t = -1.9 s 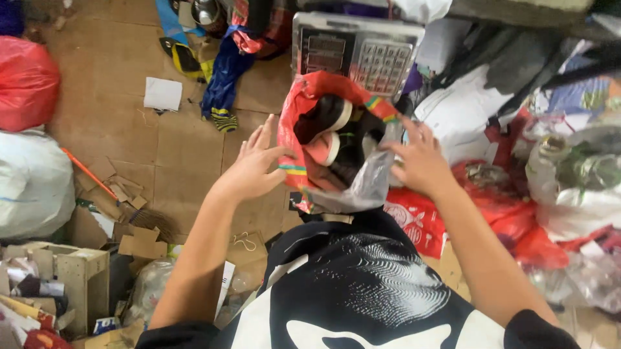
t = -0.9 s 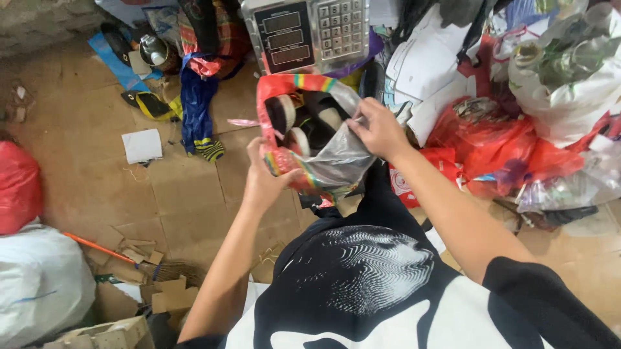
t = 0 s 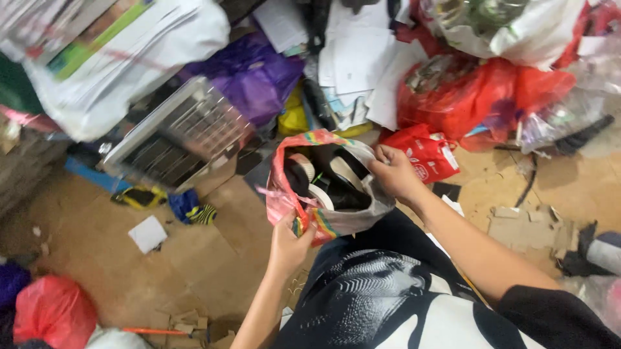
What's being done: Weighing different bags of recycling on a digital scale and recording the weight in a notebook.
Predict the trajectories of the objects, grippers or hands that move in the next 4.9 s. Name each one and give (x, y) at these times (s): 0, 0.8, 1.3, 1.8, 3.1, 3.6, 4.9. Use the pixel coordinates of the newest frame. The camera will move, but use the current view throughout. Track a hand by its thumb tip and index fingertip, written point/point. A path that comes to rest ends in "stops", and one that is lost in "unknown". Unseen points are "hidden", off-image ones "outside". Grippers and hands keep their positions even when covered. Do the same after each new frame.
red striped sack of shoes: (328, 186) (421, 29) outside outside outside stops
white sack of plastic containers: (505, 27) (505, 27) (505, 27) (505, 27) (555, 47) (546, 50) (316, 185)
left hand: (313, 225)/(313, 217) (380, 82)/(381, 80) outside (343, 62)/(313, 54) (336, 160)/(334, 154) (375, 166)/(374, 142) (265, 259)/(237, 227)
right hand: (369, 167)/(384, 168) (472, 42)/(492, 39) outside (403, 24)/outside (575, 29)/(601, 29) (584, 47)/outside (302, 193)/(305, 192)

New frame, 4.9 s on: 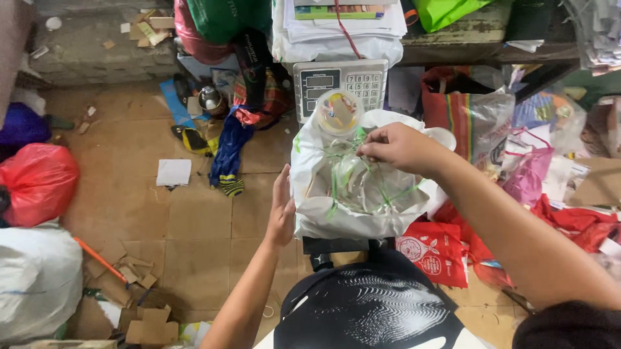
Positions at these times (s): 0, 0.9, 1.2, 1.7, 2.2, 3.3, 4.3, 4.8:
white sack of plastic containers: (357, 174) (370, 152) (357, 151) (346, 144) (337, 140) (368, 131) (391, 137) (376, 140)
black notebook: (529, 21) (529, 21) (529, 21) (529, 21) (529, 21) hidden outside outside
left hand: (295, 198)/(282, 167) (295, 183)/(276, 159) (289, 182)/(271, 159) (282, 172)/(267, 148) (281, 166)/(264, 144) (313, 145)/(311, 119) (476, 168)/(481, 155) (451, 171)/(464, 155)
right hand: (364, 150)/(361, 156) (371, 117)/(358, 122) (386, 102)/(377, 98) (361, 100)/(354, 73) (353, 96)/(345, 92) (439, 124)/(427, 114) (521, 25)/(507, 38) (517, 17)/(496, 35)

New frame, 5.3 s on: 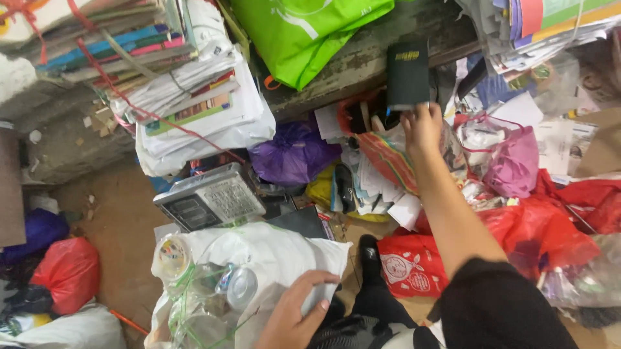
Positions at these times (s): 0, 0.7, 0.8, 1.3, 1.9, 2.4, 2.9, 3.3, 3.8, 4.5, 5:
white sack of plastic containers: (243, 289) (20, 347) stops
black notebook: (408, 74) outside outside outside outside outside outside outside outside outside outside
blue pencil: hidden hidden hidden (152, 331) (156, 331) outside outside outside outside outside outside
left hand: (323, 303)/(332, 280) outside/(168, 269) outside/(155, 276) outside/(167, 305) outside/(186, 318) (152, 347)/(185, 324) outside/(148, 335) outside/(142, 340) outside/(134, 345) stops
right hand: (419, 103)/(422, 103) outside outside outside outside outside outside outside outside outside outside

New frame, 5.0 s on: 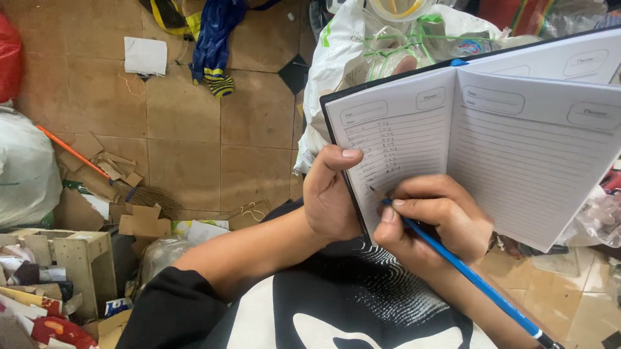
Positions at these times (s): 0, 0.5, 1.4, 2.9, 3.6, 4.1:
black notebook: (451, 153) (450, 151) (452, 150) (453, 141) stops
left hand: (349, 153)/(401, 141) (348, 152)/(400, 140) (352, 151)/(402, 134) (353, 150)/(401, 131) (355, 150)/(400, 133) (358, 150)/(405, 129)
right hand: (379, 205)/(400, 205) (379, 200)/(402, 203) (392, 199)/(414, 202) (391, 194)/(415, 195) (393, 198)/(419, 196) (400, 191)/(421, 196)

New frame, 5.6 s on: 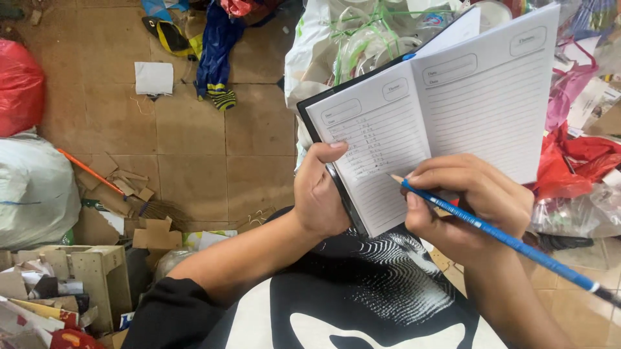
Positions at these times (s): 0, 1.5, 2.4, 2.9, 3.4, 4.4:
black notebook: (425, 131) (410, 124) (429, 130) (423, 129) (418, 128) (415, 125)
blue pencil: (505, 238) (449, 249) (458, 263) (455, 258) (458, 258) (445, 245)
left hand: (338, 146)/(380, 128) (323, 143)/(374, 129) (331, 145)/(386, 130) (328, 144)/(382, 133) (324, 144)/(378, 131) (323, 142)/(373, 130)
right hand: (410, 185)/(421, 173) (373, 191)/(397, 194) (380, 204)/(409, 203) (379, 200)/(406, 199) (379, 197)/(407, 198) (376, 188)/(401, 193)

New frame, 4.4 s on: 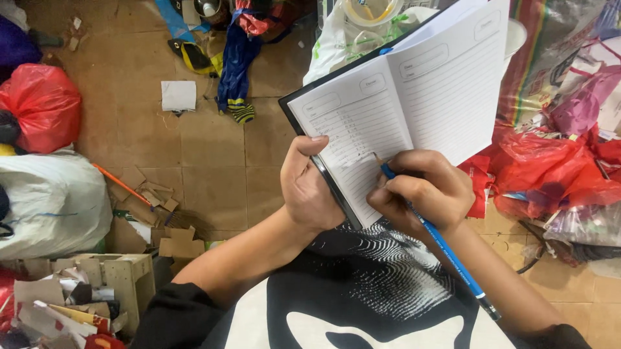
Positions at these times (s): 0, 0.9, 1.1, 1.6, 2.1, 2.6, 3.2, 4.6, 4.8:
white sack of plastic containers: (359, 39) (359, 39) (359, 39) (359, 39) (359, 39) (358, 129) (367, 144) (364, 129) (388, 144)
black notebook: (405, 120) (393, 138) (398, 144) (456, 155) (586, 86) outside outside hidden hidden
blue pencil: (437, 237) (412, 133) (413, 132) (456, 153) hidden hidden hidden hidden hidden
left hand: (316, 141)/(364, 127) (335, 138)/(382, 126) (339, 138)/(387, 130) (404, 131)/(438, 131) (601, 185)/(599, 100) (500, 184)/(498, 157) (517, 180)/(503, 154) (285, 160)/(268, 100) (321, 198)/(313, 105)
right hand: (368, 183)/(391, 186) (411, 191)/(426, 115) (419, 190)/(441, 127) (520, 191)/(506, 148) (563, 142)/(577, 101) outside outside (440, 155)/(464, 107) (469, 172)/(498, 130)

